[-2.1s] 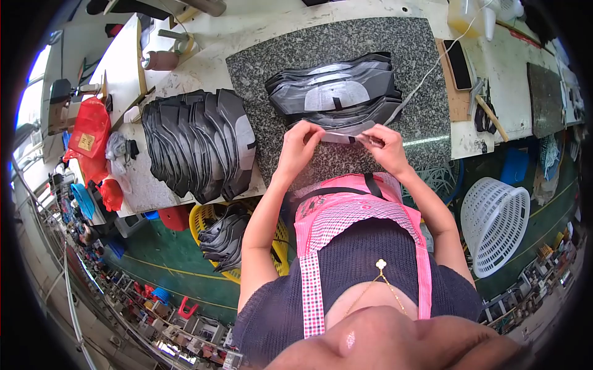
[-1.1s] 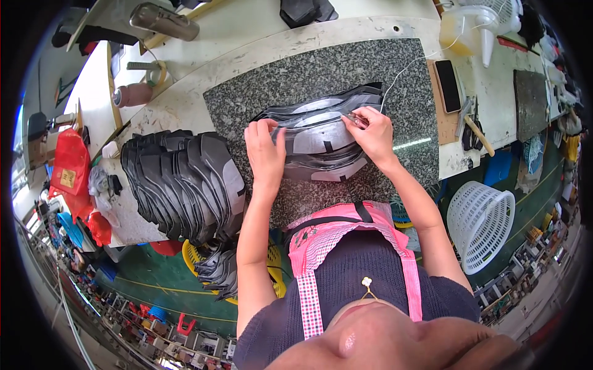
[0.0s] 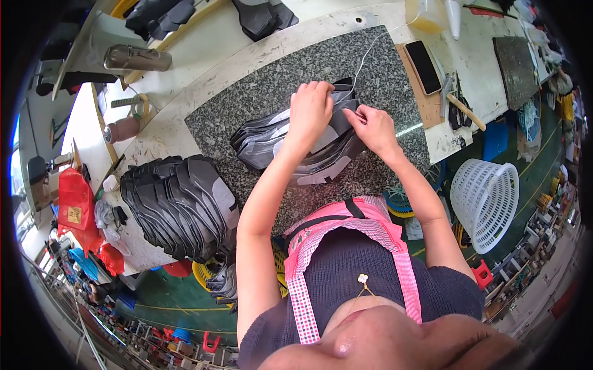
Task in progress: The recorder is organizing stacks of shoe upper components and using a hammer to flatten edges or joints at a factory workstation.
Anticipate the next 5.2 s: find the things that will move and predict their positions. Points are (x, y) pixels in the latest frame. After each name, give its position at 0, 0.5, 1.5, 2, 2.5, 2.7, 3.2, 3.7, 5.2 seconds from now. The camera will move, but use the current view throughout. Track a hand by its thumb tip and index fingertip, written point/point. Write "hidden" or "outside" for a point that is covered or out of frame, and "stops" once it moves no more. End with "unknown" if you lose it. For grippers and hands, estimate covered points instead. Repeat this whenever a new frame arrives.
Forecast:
bundle of grey and black shoe uppers: (278, 131) (278, 131) (278, 131) (293, 142) (293, 140) (297, 138) (298, 135) (300, 131) (299, 138)
small dark thread snips: (359, 116) hidden hidden (329, 110) (323, 108) (322, 107) (335, 97) hidden (396, 126)
left hand: (331, 96)/(332, 90) (347, 90)/(341, 83) (295, 201)/(297, 194) (272, 136)/(267, 138) (267, 136)/(259, 140) (292, 126)/(288, 114) (315, 129)/(317, 112) (319, 129)/(321, 108) (301, 201)/(307, 186)
right hand: (345, 114)/(361, 124) (331, 109)/(349, 115) (329, 198)/(325, 195) (321, 114)/(331, 116) (316, 114)/(326, 111) (316, 114)/(325, 110) (331, 102)/(338, 97) (340, 101)/(360, 109) (392, 124)/(397, 117)

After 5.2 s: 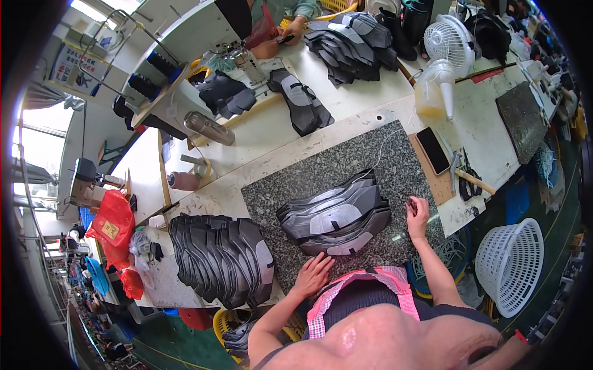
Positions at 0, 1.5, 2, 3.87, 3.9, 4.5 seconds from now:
left hand: (328, 274)/(335, 261) (333, 285)/(339, 270) stops

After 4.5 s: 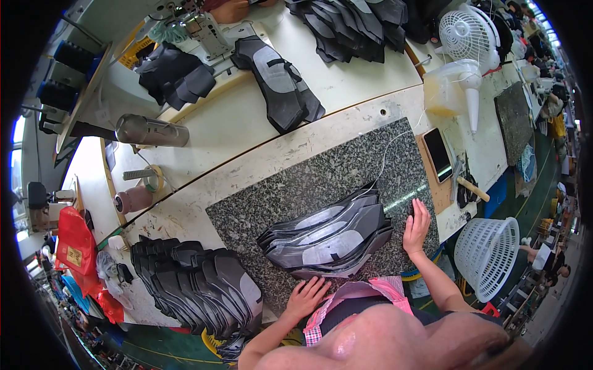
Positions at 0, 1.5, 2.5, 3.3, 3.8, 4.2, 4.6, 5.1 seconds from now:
left hand: (323, 296)/(329, 283) (314, 283)/(321, 272) (322, 289)/(328, 277) (321, 296)/(331, 285) (323, 295)/(331, 283) (321, 294)/(330, 282) (320, 288)/(328, 277) (319, 281)/(328, 269)

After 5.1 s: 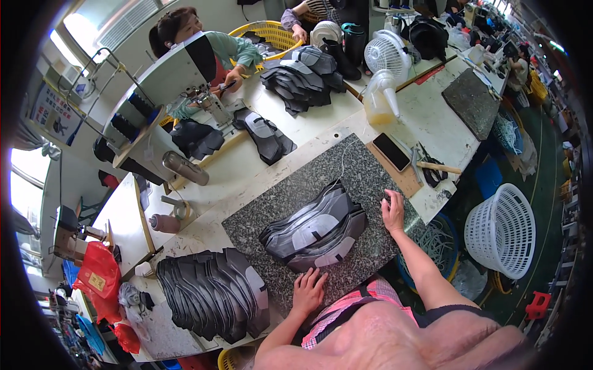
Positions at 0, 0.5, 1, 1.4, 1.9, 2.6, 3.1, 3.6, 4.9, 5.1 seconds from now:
small dark thread snips: (386, 198) (384, 198) (381, 202) (378, 204) (380, 207) (380, 210) (382, 197) (363, 206) (348, 199) (348, 197)
left hand: (323, 289)/(327, 274) (323, 287)/(327, 273) (322, 294)/(324, 280) (321, 303)/(325, 288) (327, 306)/(330, 291) (327, 310)/(331, 296) (320, 268)/(320, 258) (333, 219)/(318, 214) (340, 240)/(324, 216) (339, 241)/(324, 217)
right hand: (386, 201)/(389, 191) (382, 201)/(385, 192) (378, 209)/(382, 196) (380, 213)/(380, 200) (383, 218)/(383, 205) (383, 219)/(383, 205) (387, 195)/(386, 195) (356, 212)/(359, 212) (340, 206)/(347, 214) (340, 204)/(347, 212)

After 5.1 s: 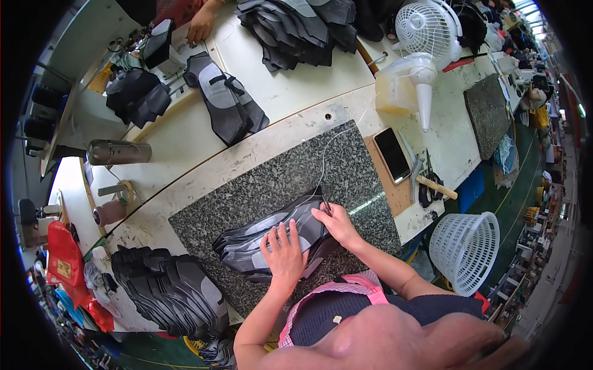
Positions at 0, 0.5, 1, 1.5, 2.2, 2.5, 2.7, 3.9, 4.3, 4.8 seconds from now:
small dark thread snips: (327, 209) (340, 221) (327, 241) (328, 241) (324, 252) (322, 254) (322, 254) (319, 252) (317, 257) hidden
left hand: (305, 249)/(292, 223) (302, 250)/(292, 222) (302, 247)/(292, 221) (295, 247)/(297, 224) (292, 244)/(295, 223) (294, 243)/(295, 222) (294, 243)/(296, 223) (283, 252)/(290, 230) (285, 246)/(288, 229) (281, 242)/(285, 225)
right hand: (314, 211)/(320, 219) (332, 218)/(329, 231) (320, 242)/(324, 242) (321, 244)/(322, 242) (318, 253)/(319, 251) (319, 255)/(318, 253) (319, 256)/(318, 254) (317, 253)/(314, 250) (317, 259)/(309, 252) (311, 251)/(303, 242)

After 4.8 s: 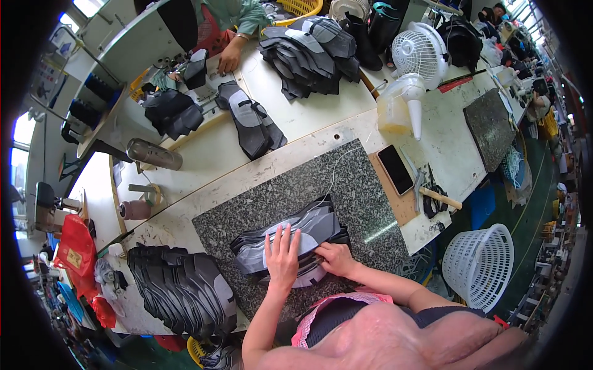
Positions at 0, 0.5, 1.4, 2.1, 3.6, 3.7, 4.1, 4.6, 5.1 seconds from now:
bundle of grey and black shoe uppers: (287, 238) (285, 237) (286, 238) (287, 237) (293, 249) (293, 248) (263, 232) (301, 248) (304, 279)
left hand: (294, 247)/(297, 231) (282, 247)/(284, 231) (288, 244)/(290, 229) (286, 245)/(288, 229) (280, 252)/(282, 239) (278, 253)/(281, 240) (250, 249)/(244, 241) (329, 282)/(329, 276) (306, 300)/(298, 283)
right hand: (321, 260)/(314, 251) (322, 252)/(314, 243) (312, 264)/(304, 253) (312, 265)/(303, 250) (311, 267)/(311, 252) (311, 266)/(311, 252) (307, 267)/(303, 245) (345, 227)/(336, 232) (345, 250)/(346, 258)

